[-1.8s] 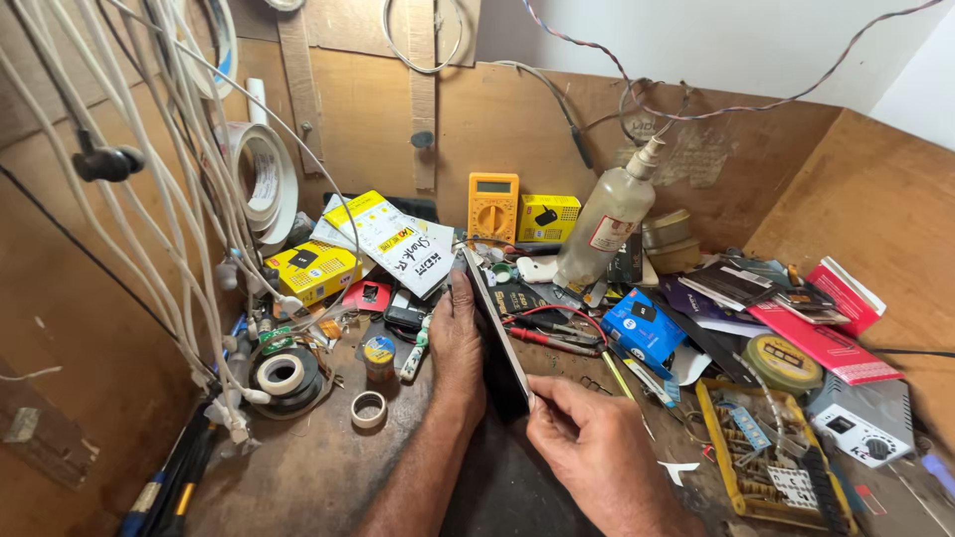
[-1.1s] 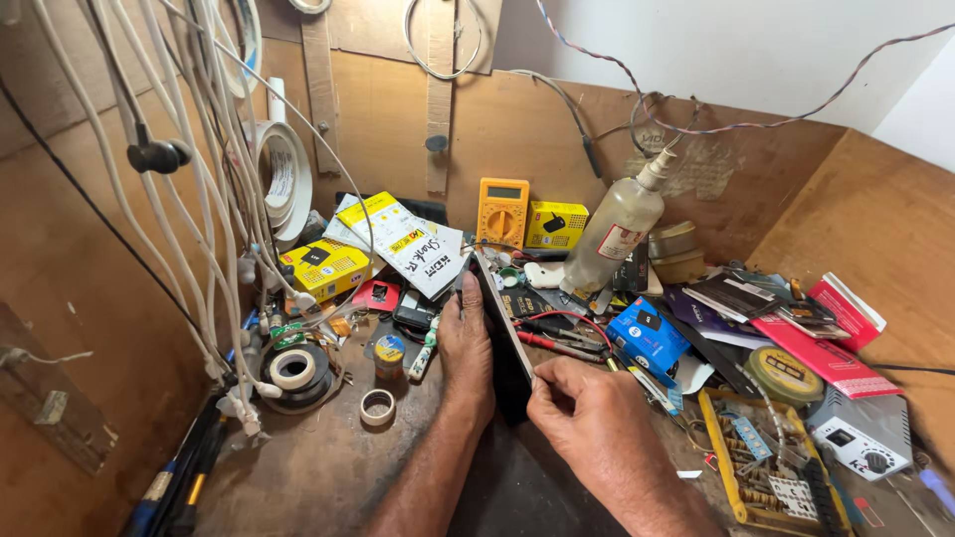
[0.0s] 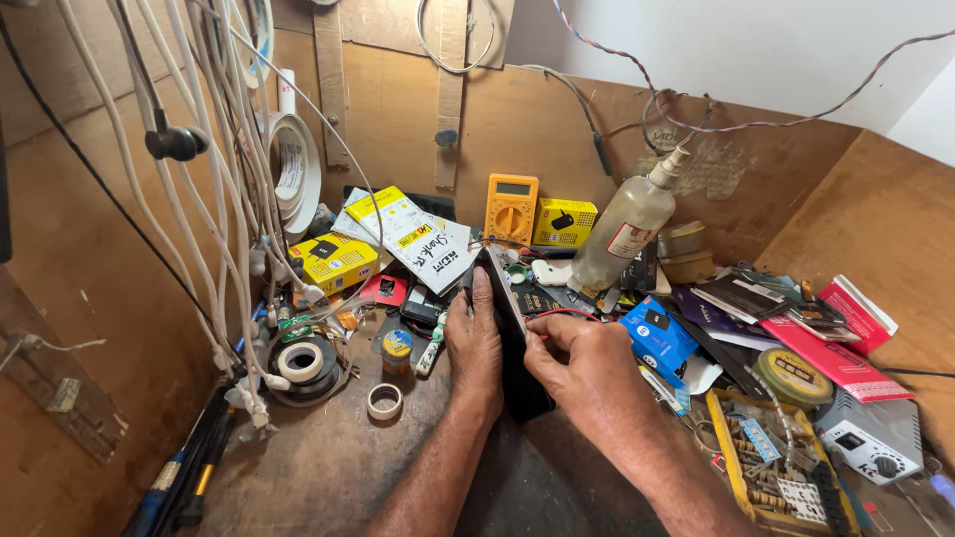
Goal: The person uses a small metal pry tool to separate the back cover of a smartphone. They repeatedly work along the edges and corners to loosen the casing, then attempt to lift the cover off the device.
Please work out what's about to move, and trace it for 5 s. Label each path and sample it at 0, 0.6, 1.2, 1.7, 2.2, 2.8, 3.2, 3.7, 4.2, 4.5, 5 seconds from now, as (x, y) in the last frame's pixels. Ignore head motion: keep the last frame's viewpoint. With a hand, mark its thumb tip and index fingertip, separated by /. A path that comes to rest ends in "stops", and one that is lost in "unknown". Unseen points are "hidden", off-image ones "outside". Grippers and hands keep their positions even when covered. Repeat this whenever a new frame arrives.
black smartphone with exposed battery: (513, 333) (514, 332) (513, 335) (513, 336) (515, 337) (517, 338) (520, 340) (522, 343) (495, 344) (498, 351) (500, 340)
left hand: (477, 273)/(499, 290) (478, 274)/(496, 290) (473, 274)/(500, 286) (474, 275)/(499, 284) (480, 275)/(500, 289) (481, 276)/(500, 288) (486, 276)/(504, 287) (491, 277)/(507, 295) (442, 276)/(512, 284) stops
right hand: (527, 344)/(530, 329) (525, 333)/(529, 329) (517, 319)/(520, 306) (507, 294)/(511, 285) (500, 275)/(501, 264) (505, 263)/(498, 233) (503, 259)/(498, 245) (506, 250)/(505, 247) (555, 321)/(551, 314) (542, 364)/(541, 345) (482, 413)/(523, 341)

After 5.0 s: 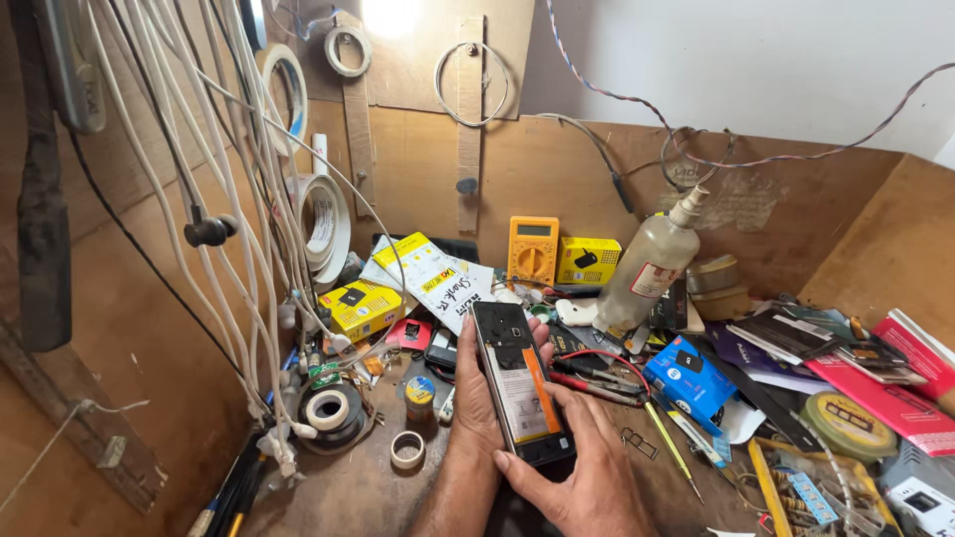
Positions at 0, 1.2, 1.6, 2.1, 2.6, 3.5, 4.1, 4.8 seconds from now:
black smartphone with exposed battery: (521, 382) (558, 403) (555, 400) (563, 404) stops
yellow-green precision screwdriver: (664, 436) (664, 436) (661, 419) (635, 321) (594, 324) (573, 332) (574, 328) (564, 336)
left hand: (462, 316)/(522, 316) (518, 332)/(581, 348) (513, 333)/(575, 348) (520, 336)/(581, 351) (521, 335)/(577, 348) (520, 340)/(567, 348) stops
right hand: (502, 458)/(543, 384) (696, 392)/(699, 394) (663, 432)/(678, 437) (630, 333)/(651, 297) (599, 323)/(643, 285) (578, 329)/(613, 290) (560, 330)/(598, 284) (559, 329)/(591, 289)

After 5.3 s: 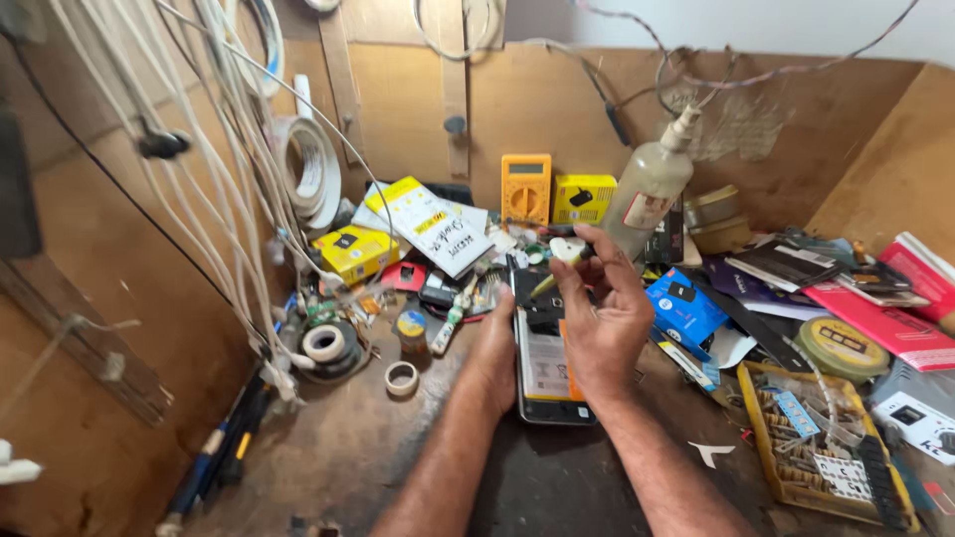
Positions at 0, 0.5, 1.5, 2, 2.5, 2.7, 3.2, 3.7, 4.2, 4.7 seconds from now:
black smartphone with exposed battery: (549, 346) (500, 333) (560, 351) stops
yellow-green precision screwdriver: (552, 277) (528, 256) (563, 278) (574, 274) (570, 277) (569, 275) (592, 273) (558, 298) stops
left hand: (506, 289)/(554, 295) (472, 262)/(522, 270) (513, 291)/(560, 292) (512, 291)/(557, 293) (513, 290)/(557, 292) (512, 290)/(560, 292) (516, 287)/(565, 298) (515, 287)/(558, 290) stops
right hand: (553, 263)/(579, 224) (517, 250)/(565, 205) (562, 265)/(589, 225) (575, 269)/(606, 227) (572, 272)/(600, 231) (569, 270)/(596, 233) (563, 271)/(568, 253) (538, 306)/(548, 298) (537, 306)/(545, 294) (549, 307)/(555, 296)

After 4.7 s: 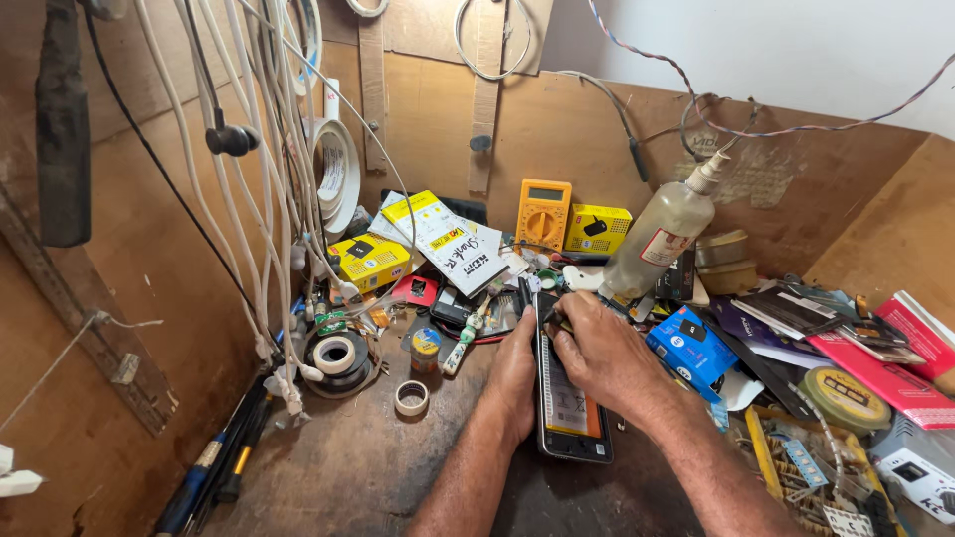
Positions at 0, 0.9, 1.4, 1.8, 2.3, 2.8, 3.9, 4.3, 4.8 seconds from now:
black smartphone with exposed battery: (567, 379) (561, 374) (538, 343) (522, 311) (543, 307) (556, 318) stops
yellow-green precision screwdriver: (563, 324) (652, 383) (611, 412) (613, 373) (623, 379) (633, 384) (612, 365) (627, 362) (631, 362)
left hand: (529, 310)/(566, 315) (521, 303)/(582, 324) (477, 290)/(540, 284) (479, 278)/(520, 284) (546, 298)/(533, 267) (549, 310)/(532, 267) (545, 313)/(538, 269) stops
right hand: (559, 334)/(567, 323) (628, 383)/(636, 378) (552, 432)/(578, 383) (567, 363)/(576, 345) (589, 351)/(595, 345) (601, 353)/(607, 345) (572, 367)/(592, 342) (582, 361)/(601, 340) (582, 356)/(603, 339)

